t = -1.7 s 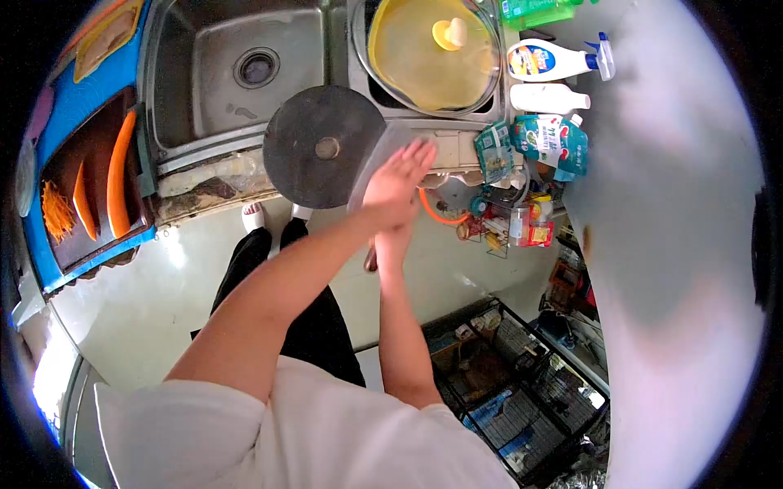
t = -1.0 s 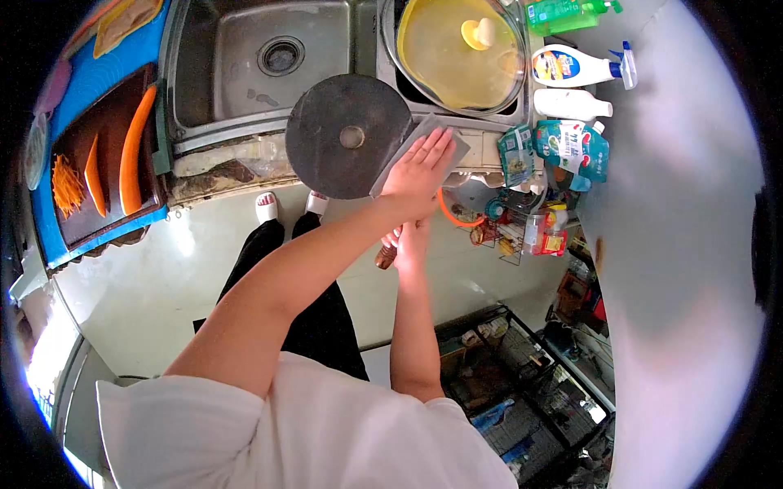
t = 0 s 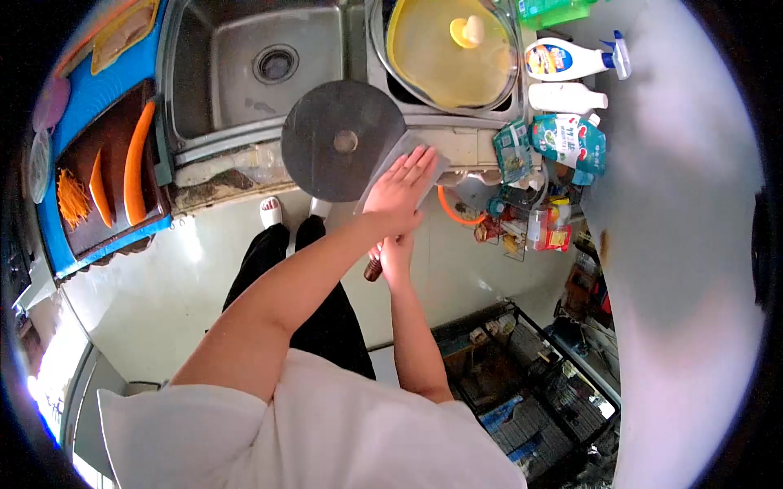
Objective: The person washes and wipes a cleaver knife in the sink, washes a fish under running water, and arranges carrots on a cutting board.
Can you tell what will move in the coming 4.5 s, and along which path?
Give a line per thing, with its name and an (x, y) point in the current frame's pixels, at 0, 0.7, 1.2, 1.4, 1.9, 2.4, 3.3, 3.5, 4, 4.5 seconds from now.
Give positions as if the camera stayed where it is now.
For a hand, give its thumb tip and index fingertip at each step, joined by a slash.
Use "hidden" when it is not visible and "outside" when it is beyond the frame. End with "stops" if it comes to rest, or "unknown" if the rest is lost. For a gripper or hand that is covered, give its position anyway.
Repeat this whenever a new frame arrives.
steel cleaver with wooden handle: (398, 178) (438, 116) (299, 148) (285, 150) (277, 154) (286, 150) (266, 143) (264, 144) (263, 171) (264, 168)
left hand: (417, 209)/(434, 158) (484, 143)/(497, 87) (287, 211)/(308, 196) (280, 214)/(291, 198) (278, 222)/(281, 207) (279, 222)/(278, 212) (277, 207)/(273, 206) (274, 215)/(271, 210) (275, 236)/(274, 234) (292, 239)/(289, 235)
right hand: (391, 211)/(386, 223) (441, 152)/(438, 160) (303, 229)/(306, 201) (280, 221)/(285, 199) (276, 238)/(278, 199) (249, 148)/(264, 97) (228, 141)/(231, 93) (228, 143)/(231, 95) (223, 169)/(218, 129) (221, 178)/(214, 137)

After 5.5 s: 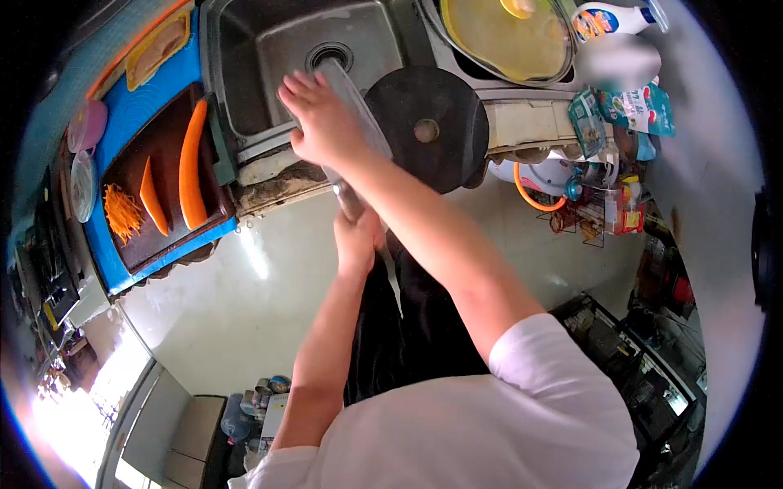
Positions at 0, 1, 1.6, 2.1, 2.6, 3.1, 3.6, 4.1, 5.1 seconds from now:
steel cleaver with wooden handle: (344, 125) (363, 175) (350, 192) (351, 187) (347, 183) (349, 189) (350, 195) (256, 138) (247, 33)
left hand: (374, 207)/(373, 211) (388, 258)/(381, 261) (384, 267)/(378, 269) (388, 264)/(385, 267) (386, 258)/(379, 260) (384, 264)/(378, 267) (384, 263)/(380, 267) (309, 235)/(296, 246) (259, 89)/(265, 102)
right hand: (298, 134)/(283, 96) (321, 182)/(307, 146) (330, 219)/(325, 159) (329, 215)/(321, 154) (321, 206)/(314, 146) (321, 215)/(316, 157) (324, 217)/(311, 164) (339, 82)/(366, 13) outside

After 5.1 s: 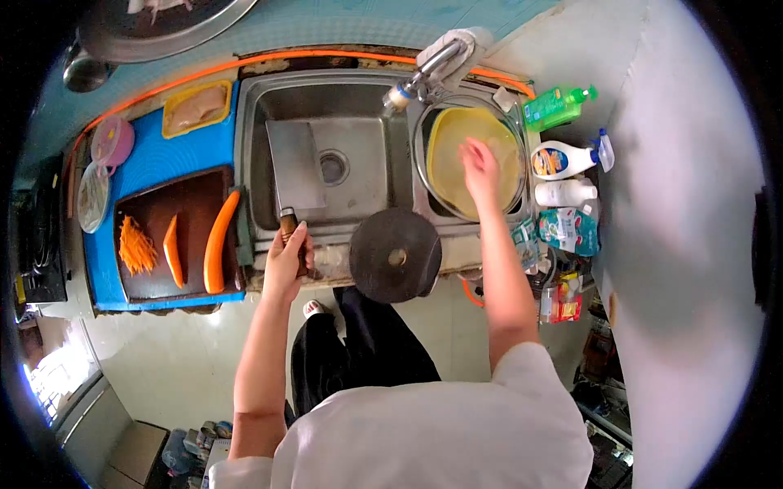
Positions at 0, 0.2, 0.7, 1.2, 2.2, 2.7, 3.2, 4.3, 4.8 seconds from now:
steel cleaver with wooden handle: (295, 171) (315, 154) (343, 126) (341, 111) (337, 119) (341, 111) (351, 123) (339, 154) (370, 143)
white dishcloth: (455, 51) (455, 51) (455, 51) (446, 39) (352, 85) (360, 98) (387, 129) (357, 94) (323, 118)
left hand: (299, 223)/(301, 232) (318, 193)/(319, 204) (343, 152)/(347, 166) (334, 147)/(344, 161) (330, 167)/(329, 179) (337, 152)/(339, 166) (332, 167)/(332, 180) (319, 192)/(312, 176) (330, 189)/(323, 172)
right hand: (464, 151)/(468, 139) (433, 101)/(441, 94) (424, 101)/(428, 87) (468, 31)/(485, 26) (346, 90)/(356, 79) (357, 104)/(359, 97) (383, 118)/(389, 117) (355, 112)/(359, 101) (326, 152)/(325, 131)

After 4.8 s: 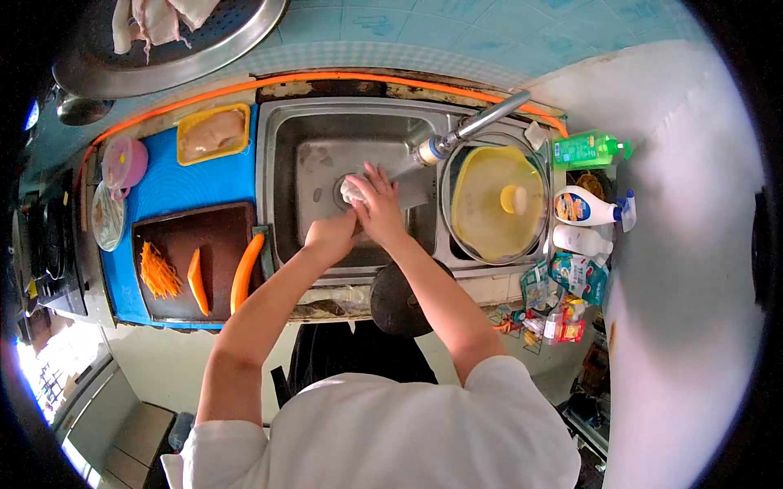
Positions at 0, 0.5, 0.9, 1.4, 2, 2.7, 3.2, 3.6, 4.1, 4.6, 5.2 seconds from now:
steel cleaver with wooden handle: (398, 192) (364, 207) (336, 206) (331, 195) (353, 173) (371, 163) (386, 159) (382, 161) (340, 191) (333, 197) (320, 221)
round dark sharpening stone: (407, 298) (407, 298) (407, 298) (407, 298) (407, 298) (407, 298) (407, 298) (407, 298) (407, 298) (402, 305) (389, 306)
white dishcloth: (354, 191) (393, 154) (408, 173) (387, 215) (388, 233) stops
left hand: (356, 237)/(349, 218) (339, 250)/(329, 231) (323, 260)/(309, 242) (326, 248)/(310, 237) (360, 185)/(365, 195) (397, 146)/(418, 144) (384, 148)/(399, 142) (397, 162)/(400, 165) (349, 196)/(348, 200) (326, 253)/(312, 233) (326, 276)/(310, 260)
right hand: (353, 201)/(352, 180) (390, 152)/(397, 145) (395, 171)/(406, 167) (376, 212)/(388, 211) (452, 139)/(450, 142) (404, 155)/(408, 151) (398, 141)/(395, 146) (460, 115)/(473, 119) (466, 137)/(478, 137) (419, 296)/(399, 257) (411, 290)/(392, 251)

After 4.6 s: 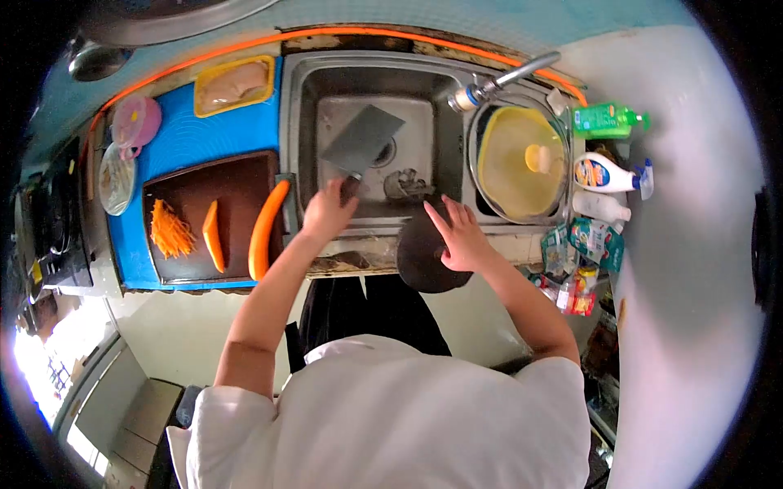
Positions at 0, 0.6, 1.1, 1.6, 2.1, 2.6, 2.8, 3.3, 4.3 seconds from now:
steel cleaver with wooden handle: (362, 144) (358, 164) (338, 157) (336, 152) (329, 152) (337, 151) (331, 156) (345, 148) (244, 161)
round dark sharpening stone: (436, 251) (432, 249) (435, 173) (417, 161) (385, 152) (388, 139) (372, 135) (367, 129) (367, 129)
left hand: (354, 200)/(338, 181) (354, 223)/(336, 208) (339, 214)/(322, 196) (336, 208)/(322, 195) (335, 205)/(327, 204) (339, 204)/(330, 201) (337, 210)/(329, 204) (336, 205)/(321, 192) (247, 213)/(229, 204)
right hand: (447, 247)/(430, 205) (438, 242)/(420, 200) (440, 167)/(460, 133) (422, 156)/(441, 120) (391, 152)/(435, 142) (393, 139)/(434, 130) (377, 137)/(409, 125) (385, 140)/(407, 116) (419, 197)/(417, 168)

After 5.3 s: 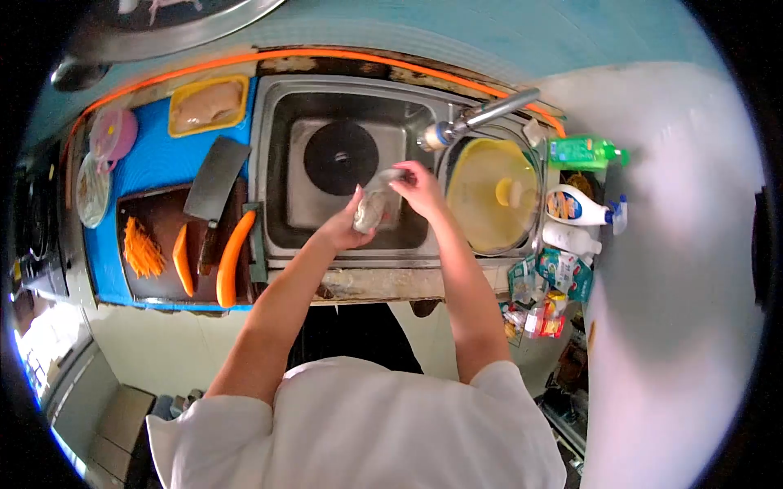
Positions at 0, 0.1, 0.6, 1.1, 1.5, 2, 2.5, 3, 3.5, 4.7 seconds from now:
white dishcloth: (377, 199) (372, 205) (376, 144) (383, 139) (386, 153) (366, 146) (377, 136) (371, 136) (372, 146) (381, 155)
small chrome faucet handle: (472, 131) (472, 131) (466, 131) (461, 137) (469, 112) stops
left hand: (357, 186)/(374, 200) (360, 184)/(377, 196) (390, 133)/(395, 139) (389, 132)/(396, 138) (380, 148)/(402, 158) (369, 174)/(364, 155) (384, 140)/(397, 147) (390, 168)/(388, 169) (375, 167)/(367, 156) (392, 151)/(398, 160)
right hand: (398, 180)/(409, 164) (406, 174)/(415, 158) (454, 134)/(478, 119) (451, 135)/(467, 120) (406, 136)/(390, 130) (373, 144)/(384, 136) (408, 122)/(389, 118) (372, 126)/(379, 129) (386, 134)/(383, 139) (391, 133)/(389, 128)

